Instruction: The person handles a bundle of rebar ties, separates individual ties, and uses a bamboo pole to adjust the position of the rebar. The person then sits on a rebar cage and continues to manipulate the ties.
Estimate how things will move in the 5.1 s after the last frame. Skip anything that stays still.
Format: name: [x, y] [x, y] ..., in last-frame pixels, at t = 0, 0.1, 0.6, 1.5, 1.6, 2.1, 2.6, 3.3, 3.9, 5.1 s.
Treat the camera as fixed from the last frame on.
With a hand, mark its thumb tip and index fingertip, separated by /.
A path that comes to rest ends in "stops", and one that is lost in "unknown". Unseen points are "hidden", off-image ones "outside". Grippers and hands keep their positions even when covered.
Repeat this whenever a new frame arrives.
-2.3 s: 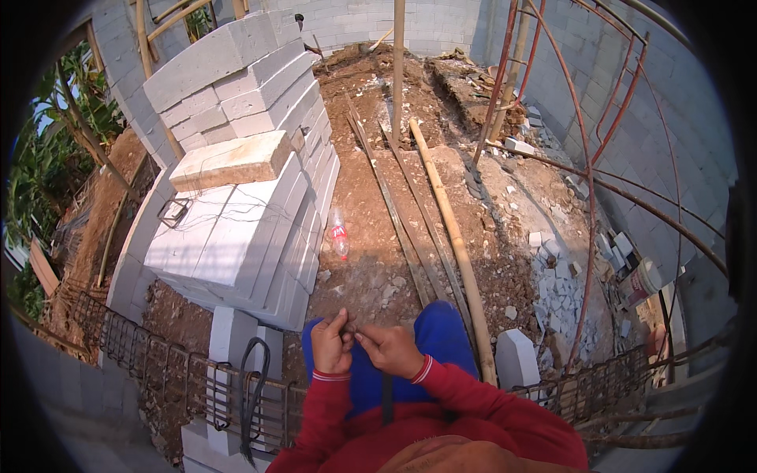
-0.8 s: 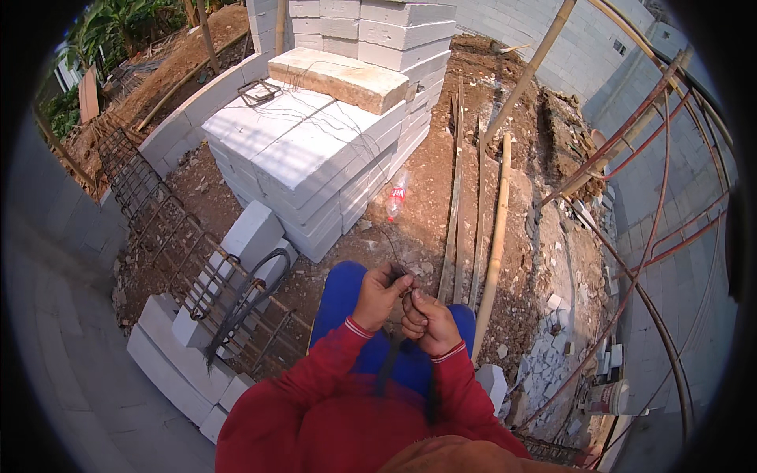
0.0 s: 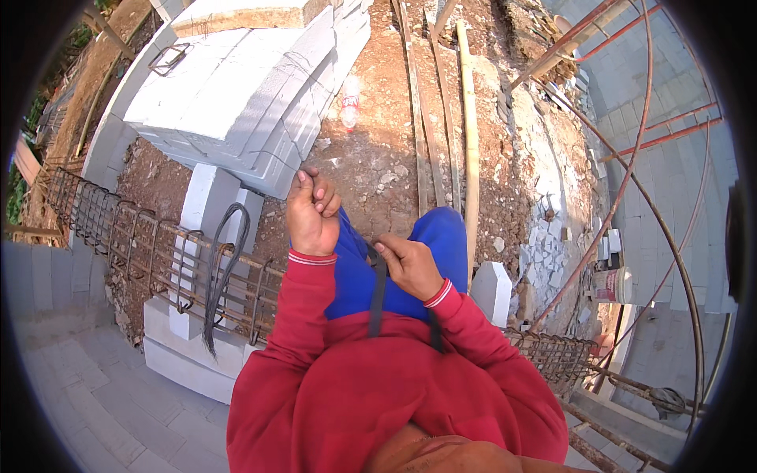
long thin tie wire: [298, 167] [313, 162] [324, 168] [306, 156] [310, 163] [315, 160] [304, 164] [320, 147] [308, 149] [291, 150]
left hand: [303, 169]/[318, 170] [315, 167]/[327, 172] [335, 180]/[351, 175] [306, 166]/[313, 167] [313, 176]/[320, 178] [320, 178]/[332, 166] [313, 181]/[314, 178] [330, 165]/[332, 165] [314, 170]/[321, 173] [290, 164]/[292, 165]
right hand: [374, 247]/[370, 244] [370, 265]/[365, 260] [368, 229]/[363, 231] [362, 265]/[356, 263] [390, 226]/[384, 227] [357, 243]/[354, 248] [390, 234]/[384, 231] [362, 278]/[357, 273] [381, 246]/[373, 245] [364, 271]/[351, 263]

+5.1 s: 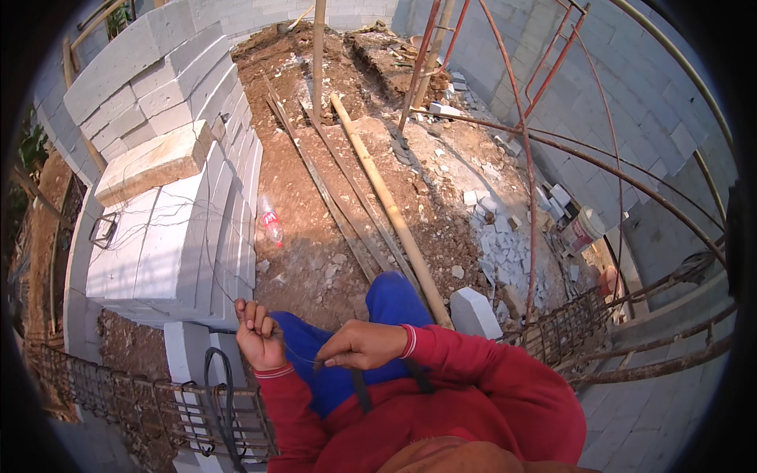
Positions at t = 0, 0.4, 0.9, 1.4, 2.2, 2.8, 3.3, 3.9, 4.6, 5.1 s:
long thin tie wire: [228, 296] [239, 295] [230, 303] [235, 296] [214, 284] [215, 292] [208, 300] [203, 310] [214, 310] [200, 310]
left hand: [235, 305]/[237, 306] [240, 304]/[243, 307] [235, 309]/[238, 313] [250, 301]/[255, 306] [222, 295]/[224, 297] [221, 307]/[232, 292] [213, 306]/[215, 301] [212, 312]/[214, 316] [219, 315]/[223, 320] [210, 312]/[211, 317]
right hand: [330, 366]/[317, 365] [329, 381]/[326, 379] [339, 377]/[333, 376] [351, 351]/[344, 356] [339, 361]/[336, 359] [307, 326]/[306, 331] [312, 332]/[305, 327] [314, 376]/[305, 372] [312, 312]/[311, 307] [321, 333]/[315, 331]

